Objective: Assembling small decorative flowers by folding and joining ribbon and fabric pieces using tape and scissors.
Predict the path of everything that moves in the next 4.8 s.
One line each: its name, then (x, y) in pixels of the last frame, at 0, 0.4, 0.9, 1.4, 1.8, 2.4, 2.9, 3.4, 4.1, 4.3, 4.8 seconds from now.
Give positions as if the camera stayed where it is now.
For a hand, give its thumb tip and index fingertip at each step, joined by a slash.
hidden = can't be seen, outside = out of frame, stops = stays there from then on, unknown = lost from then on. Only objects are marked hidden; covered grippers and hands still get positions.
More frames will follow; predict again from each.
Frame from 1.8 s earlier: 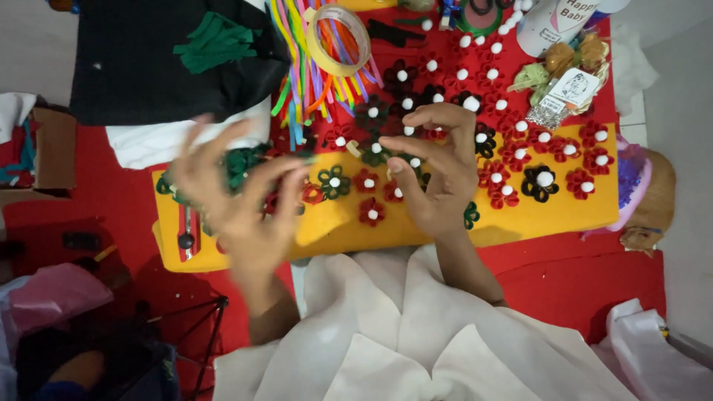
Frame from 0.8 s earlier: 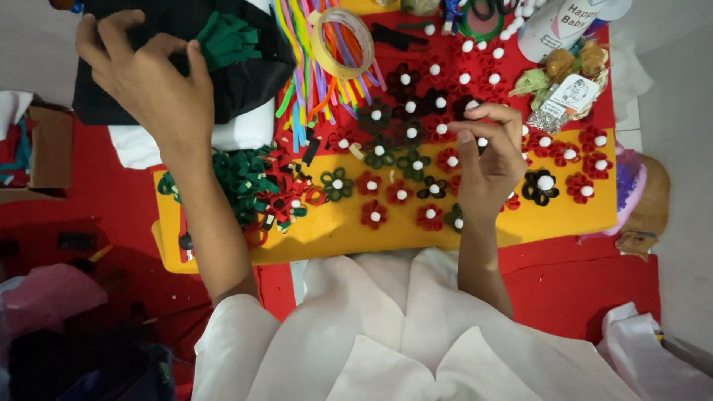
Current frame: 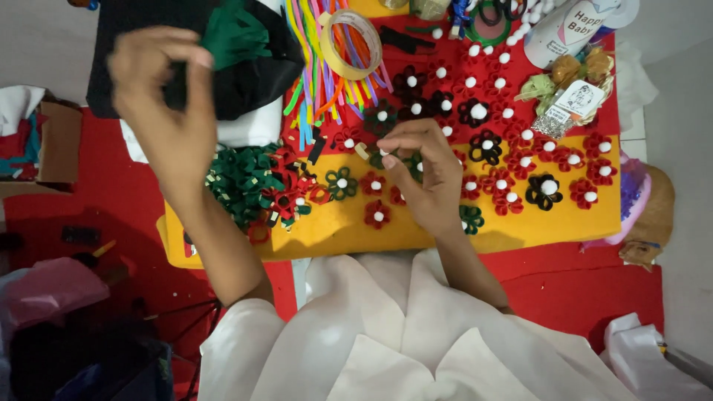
green fabric strip: (212, 45) (363, 143) (387, 143) (381, 155) (380, 162) (345, 155) (353, 156) (377, 156) (386, 163) (382, 162) (371, 154)
left hand: (210, 60)/(206, 59) (334, 156)/(329, 151) (382, 166)/(369, 114) (400, 184)/(395, 133) (401, 187)/(400, 146) (352, 163)/(357, 160) (360, 162)/(365, 155) (384, 154)/(386, 151) (401, 155)/(398, 151) (393, 154)/(393, 152) (374, 157)/(363, 132)
right hand: (385, 161)/(382, 146) (391, 132)/(397, 119) (416, 139)/(430, 135) (390, 149)/(407, 140) (387, 156)/(394, 146) (393, 152)/(393, 139) (377, 168)/(384, 160) (397, 156)/(398, 155) (402, 144)/(419, 136) (398, 145)/(399, 142) (385, 145)/(386, 144)

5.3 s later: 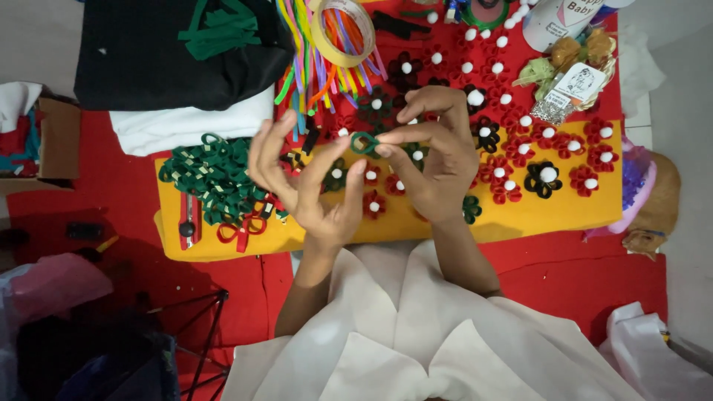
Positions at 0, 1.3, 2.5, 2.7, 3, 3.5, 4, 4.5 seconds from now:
green fabric strip: hidden hidden hidden (201, 34) (167, 14) (364, 132) (386, 138) (384, 111)
left hand: (362, 156)/(346, 131) (235, 228)/(257, 89) (204, 39)/(198, 31) (198, 41)/(189, 37) (173, 28)/(176, 33) (354, 155)/(367, 160) (372, 153)/(378, 163) (366, 141)/(376, 131)
right hand: (379, 136)/(381, 136) (352, 177)/(346, 166) (393, 148)/(404, 124) (395, 148)/(403, 124) (389, 148)/(401, 122) (391, 133)/(431, 97) (408, 130)/(450, 118) (410, 117)/(455, 114)

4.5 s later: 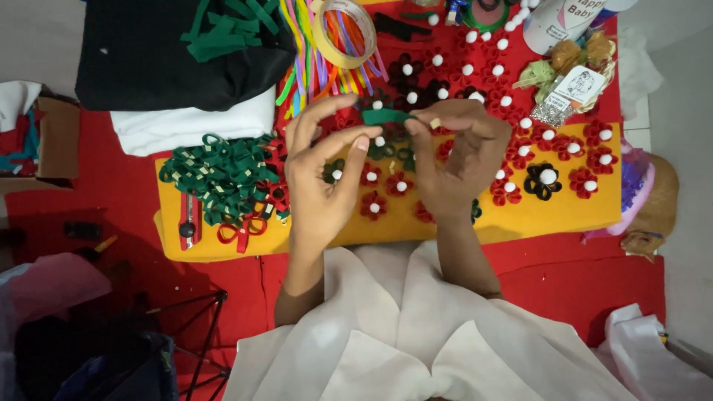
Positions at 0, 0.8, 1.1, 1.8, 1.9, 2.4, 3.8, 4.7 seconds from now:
green fabric strip: (385, 116) (389, 134) (387, 116) (384, 109) (383, 109) (388, 123) (384, 136) (383, 144)
left hand: (368, 145)/(378, 135) (369, 138)/(364, 143) (371, 126)/(371, 130) (368, 142)/(386, 117) (375, 139)/(370, 117) (376, 135)/(378, 120) (379, 134)/(382, 126) (387, 140)/(390, 137)
right hand: (410, 122)/(456, 119) (421, 113)/(458, 131) (414, 104)/(446, 127) (394, 125)/(432, 130) (402, 122)/(439, 123) (403, 115)/(434, 126) (406, 127)/(404, 129) (405, 136)/(405, 141)

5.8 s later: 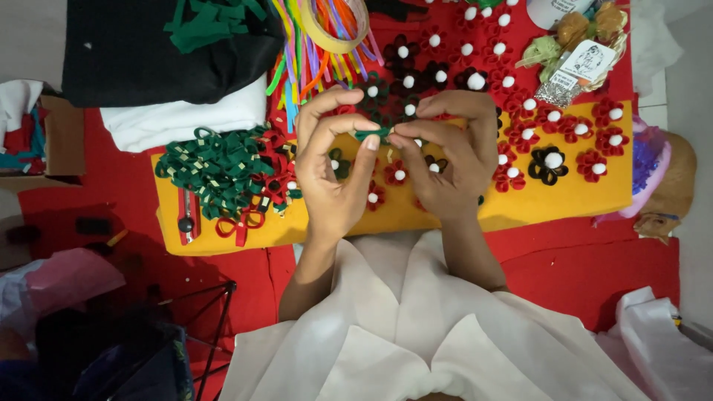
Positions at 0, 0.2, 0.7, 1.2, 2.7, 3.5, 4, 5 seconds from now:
green fabric strip: hidden hidden hidden hidden hidden hidden (197, 12) (386, 129)
left hand: (375, 130)/(378, 127) (379, 132)/(383, 129) (374, 137)/(378, 103) (377, 146)/(367, 118) (183, 184)/(237, 74) (220, 48)/(207, 21) (200, 31)/(199, 22) (365, 144)/(352, 137)
right hand: (393, 125)/(402, 125) (396, 127)/(396, 124) (406, 124)/(398, 124) (403, 123)/(399, 122) (336, 178)/(329, 164) (373, 159)/(376, 143) (391, 137)/(421, 108) (418, 120)/(474, 105)

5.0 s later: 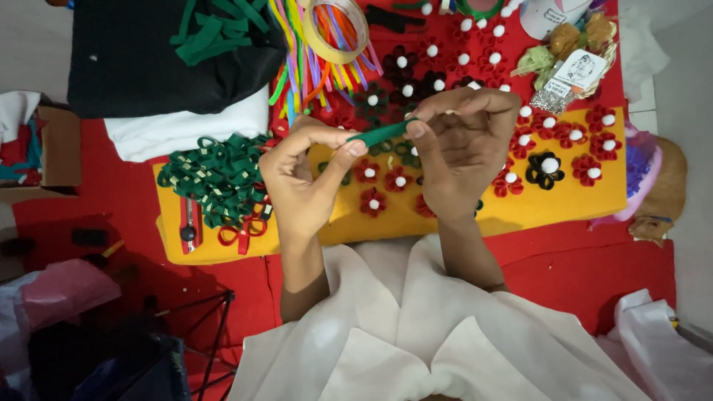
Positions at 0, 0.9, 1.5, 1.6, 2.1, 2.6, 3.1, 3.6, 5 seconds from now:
green fabric strip: (382, 134) (367, 116) (377, 119) (377, 119) (363, 139) (365, 145) (369, 144) (373, 154) (371, 140)
left hand: (361, 149)/(349, 142) (355, 144)/(358, 118) (363, 141)/(360, 100) (369, 147)/(367, 106) (366, 145)/(357, 127) (372, 149)/(360, 139) (378, 146)/(364, 140) (387, 154)/(371, 151) (369, 153)/(370, 119)
right hand: (414, 125)/(469, 110) (376, 128)/(409, 145) (390, 122)/(434, 129) (389, 132)/(435, 132) (383, 141)/(415, 130) (392, 131)/(390, 138) (392, 129)/(389, 137) (389, 136)/(399, 139) (396, 137)/(388, 131)

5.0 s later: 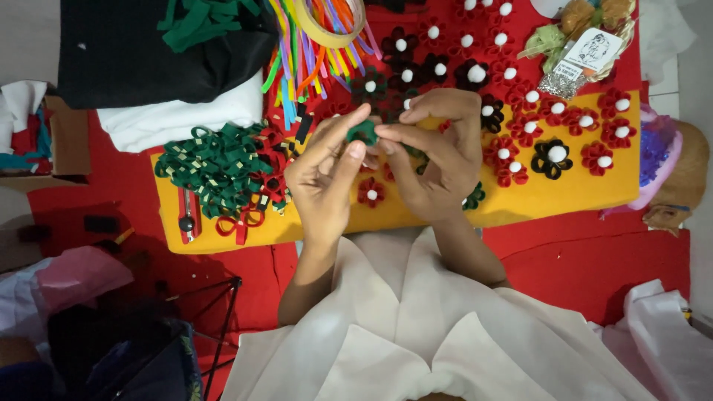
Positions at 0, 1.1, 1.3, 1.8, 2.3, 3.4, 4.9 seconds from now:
roll of yellowish tape: (330, 14) (330, 14) (330, 14) (329, 6) outside (341, 10) (354, 137)
black-handled scissors: hidden hidden hidden outside outside (427, 48) (494, 107)
left hand: (361, 147)/(362, 110) (213, 44)/(180, 15) (193, 37)/(182, 21) (335, 37)/(332, 22) outside (313, 24)/(330, 39) (341, 112)/(351, 117)
right hand: (388, 129)/(380, 123) (487, 89)/(484, 84) (467, 78)/(473, 61) (448, 43)/(457, 25) outside (392, 40)/(400, 22) (461, 142)/(471, 97)

